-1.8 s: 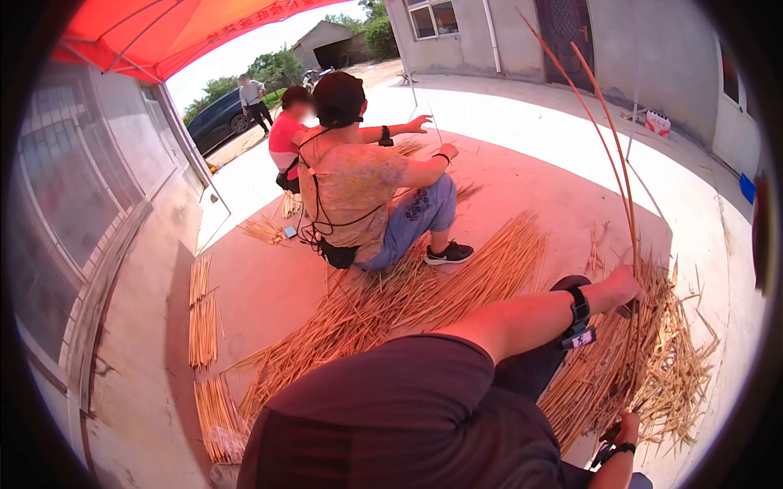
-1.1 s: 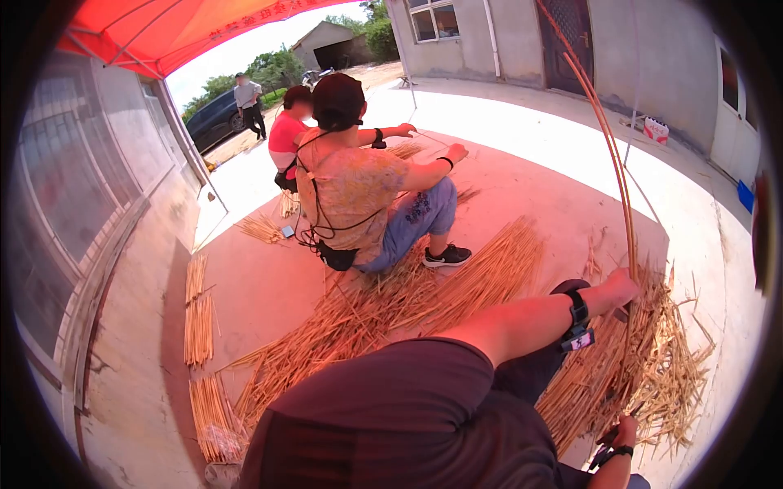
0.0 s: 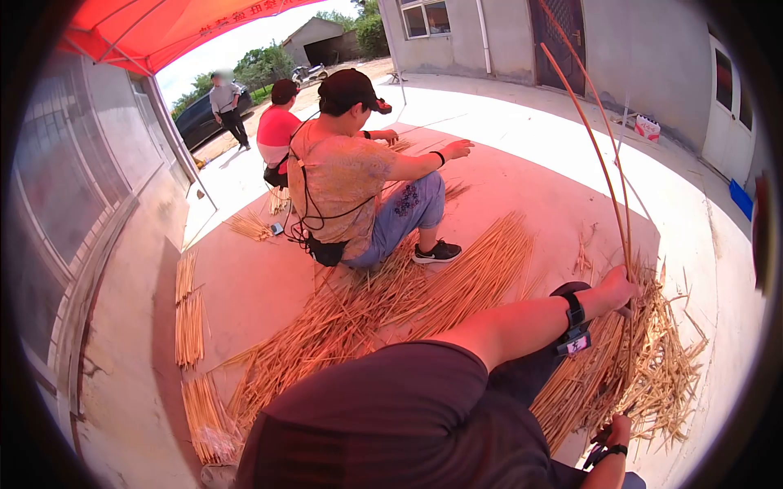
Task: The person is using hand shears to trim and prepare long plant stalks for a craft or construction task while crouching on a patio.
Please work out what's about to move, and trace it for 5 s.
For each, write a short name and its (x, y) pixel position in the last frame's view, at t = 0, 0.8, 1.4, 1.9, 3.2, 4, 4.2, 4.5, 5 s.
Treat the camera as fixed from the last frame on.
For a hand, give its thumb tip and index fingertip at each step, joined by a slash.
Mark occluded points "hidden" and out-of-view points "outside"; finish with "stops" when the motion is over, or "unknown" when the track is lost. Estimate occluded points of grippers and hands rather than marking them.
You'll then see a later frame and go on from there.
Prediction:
dark hand shears: (609, 425) (633, 414) (639, 394) (633, 390) (616, 416) (609, 423) stops
pair of long dry stalks: (619, 202) (622, 215) (648, 261) (635, 264) (597, 213) (568, 195) (573, 196) (576, 198) (581, 200)
left hand: (640, 286)/(634, 279) (648, 274)/(647, 271) (658, 296)/(657, 293) (647, 303)/(646, 299) (625, 268)/(625, 262) (602, 269)/(604, 264) (603, 270)/(605, 264) (606, 272)/(606, 264) (610, 274)/(610, 267)
right hand: (616, 410)/(614, 413) (633, 405)/(625, 411) (635, 389)/(630, 394) (630, 385)/(626, 388) (616, 404)/(613, 407) (612, 408)/(611, 411) stops

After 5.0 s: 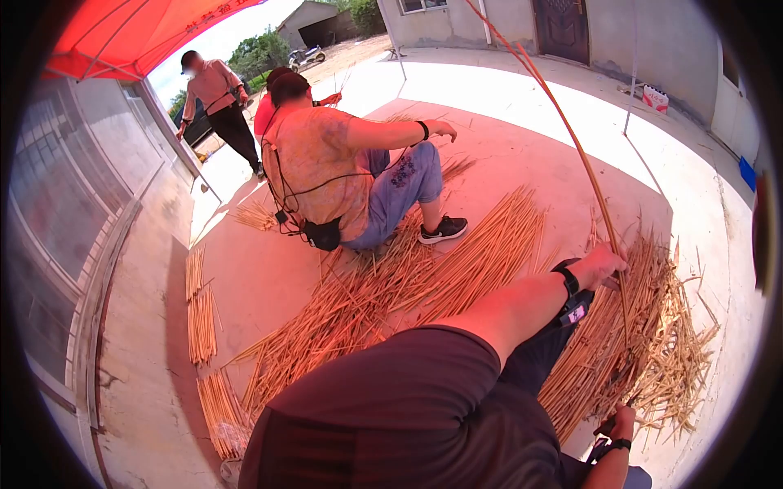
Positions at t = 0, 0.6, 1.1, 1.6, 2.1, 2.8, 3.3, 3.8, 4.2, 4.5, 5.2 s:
dark hand shears: (615, 416) (631, 398) (637, 389) (642, 375) (642, 376) (644, 373) (642, 375) (645, 378) (647, 387) (657, 386) (642, 389)
pair of long dry stalks: (592, 180) (616, 211) (641, 242) (638, 243) (636, 241) (637, 242) (628, 221) (635, 225) (641, 244) (650, 246) (648, 217)
left hand: (624, 263)/(624, 255) (637, 265)/(639, 261) (652, 273)/(656, 268) (651, 273)/(653, 268) (651, 276)/(653, 271) (652, 280)/(654, 275) (655, 283)/(656, 276) (660, 286)/(661, 280) (657, 285)/(659, 278) (658, 299)/(661, 293) (658, 263)/(660, 263)
right hand: (621, 400)/(617, 404) (628, 390)/(625, 393) (632, 385)/(628, 391) (633, 370)/(631, 375) (636, 369)/(633, 373) (638, 367)/(635, 372) (641, 366)/(637, 371) (644, 369)/(638, 376) (645, 375)/(642, 380) (653, 375)/(653, 377) (629, 386)/(639, 381)

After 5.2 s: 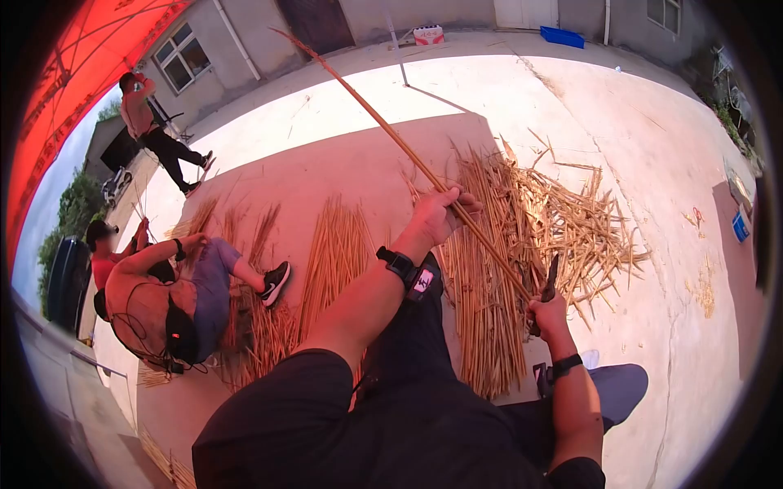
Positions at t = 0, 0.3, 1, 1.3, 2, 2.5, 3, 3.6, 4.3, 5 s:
dark hand shears: (547, 291) (553, 294) (554, 292) (554, 291) (535, 276) (534, 275) (534, 277) (536, 278) (544, 279) (551, 284)
pair of long dry stalks: (416, 159) (397, 158) (427, 153) (445, 174) (465, 205) (483, 219) (486, 226) (489, 230) stops
left hand: (459, 189)/(461, 188) (370, 127)/(377, 125) (429, 154)/(422, 144) (439, 182)/(428, 177) (481, 214)/(476, 207) (500, 229)/(495, 223) (506, 237)/(503, 230) (509, 242)/(503, 235) (504, 245)/(502, 237) (501, 237)/(501, 234)
right hand: (529, 300)/(538, 287) (535, 303)/(543, 290) (540, 294)/(548, 289) (539, 295)/(545, 289) (521, 281)/(527, 279) (521, 280)/(528, 277) (521, 281)/(528, 278) (523, 282)/(530, 281) (532, 284)/(541, 286) (539, 284)/(540, 289)

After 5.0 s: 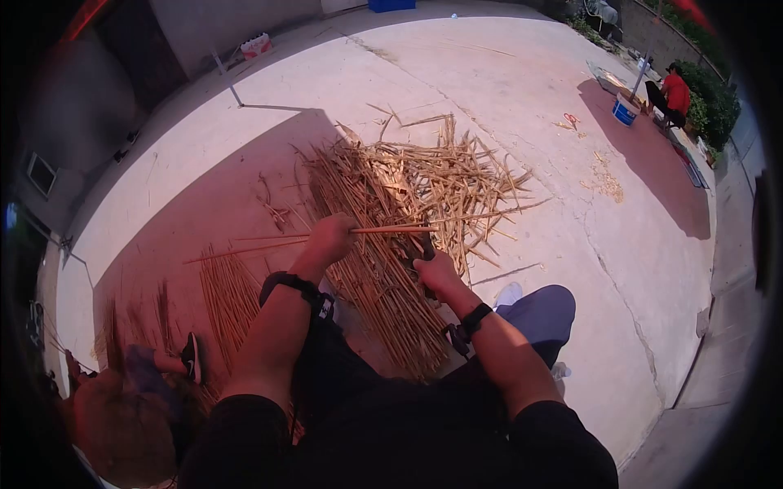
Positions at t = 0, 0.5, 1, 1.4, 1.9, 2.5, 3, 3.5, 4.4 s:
dark hand shears: (428, 252) (429, 257) (432, 257) (435, 252) (434, 250) (436, 248) (440, 246) (447, 255) (443, 263)
pair of long dry stalks: (343, 232) (328, 237) (330, 239) (349, 234) (349, 233) (343, 230) (327, 233) (295, 205) (182, 277)
left hand: (354, 232)/(353, 229) (351, 236)/(351, 234) (352, 239)/(353, 237) (359, 236)/(360, 231) (357, 232)/(361, 228) (354, 229)/(354, 226) (343, 230)/(343, 228) (308, 197)/(307, 192) (176, 255)/(174, 252)
right hand: (416, 257)/(420, 261) (417, 262)/(420, 262) (418, 261)/(421, 262) (423, 260)/(426, 263) (423, 257)/(426, 260) (425, 252)/(430, 256) (430, 252)/(432, 255) (434, 258)/(436, 263) (429, 263)/(433, 267)

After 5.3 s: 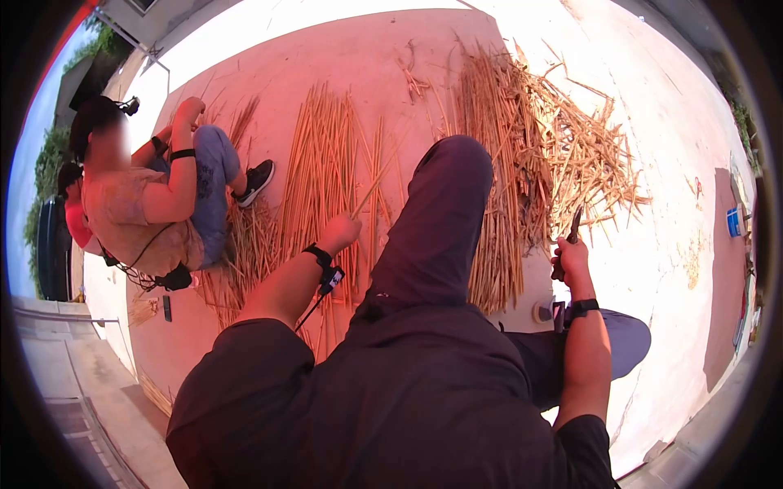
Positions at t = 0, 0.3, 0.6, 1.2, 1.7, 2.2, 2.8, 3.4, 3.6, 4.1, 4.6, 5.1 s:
dark hand shears: (570, 238) (566, 239) (564, 238) (562, 241) (561, 241) (560, 242) (559, 243) stops
pair of long dry stalks: (361, 204) (363, 240) (355, 252) (354, 215) (367, 196) (340, 210) (336, 198) (342, 227) (337, 244) (336, 244) (340, 259) (336, 260)
left hand: (357, 219)/(349, 220) (351, 263)/(350, 269) (340, 283)/(337, 284) (335, 273)/(334, 273) (354, 247)/(354, 248) (327, 276)/(325, 277) (339, 249)/(341, 256) (344, 279)/(343, 279) (332, 292)/(331, 290) (335, 293)/(333, 292) (329, 293)/(328, 293) (335, 306)/(334, 307)
right hand: (559, 234)/(561, 239) (555, 235)/(557, 241) (554, 235)/(556, 240) (550, 237)/(552, 244) (551, 239)/(554, 245) (549, 240)/(553, 244) (548, 242)/(552, 246) (546, 243)/(550, 246) stops

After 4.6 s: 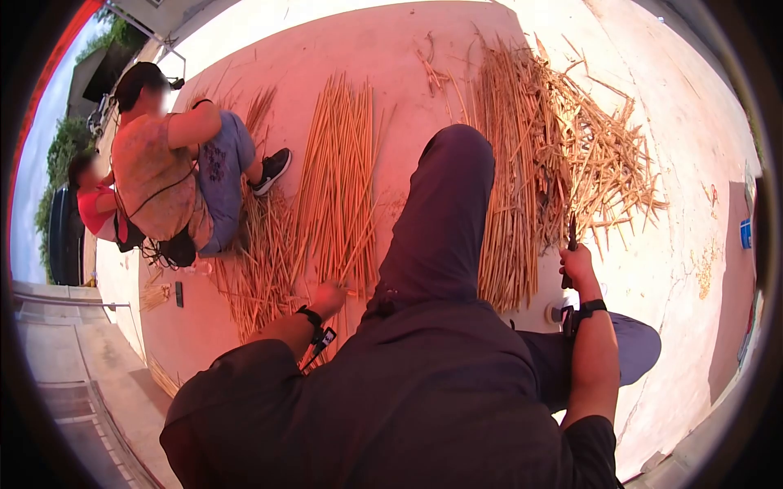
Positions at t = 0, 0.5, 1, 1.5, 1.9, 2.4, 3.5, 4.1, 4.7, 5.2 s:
pair of long dry stalks: (355, 251) (351, 252) (378, 244) (353, 251) (339, 226) hidden hidden hidden hidden hidden
left hand: (342, 284)/(341, 284) (348, 298)/(346, 299) (364, 278)/(363, 281) (346, 295)/(346, 295) (341, 279)/(340, 280) (362, 222)/(360, 222) (339, 207)/(340, 205) (333, 212)/(335, 212) (480, 112)/(468, 103) (554, 165)/(559, 162)

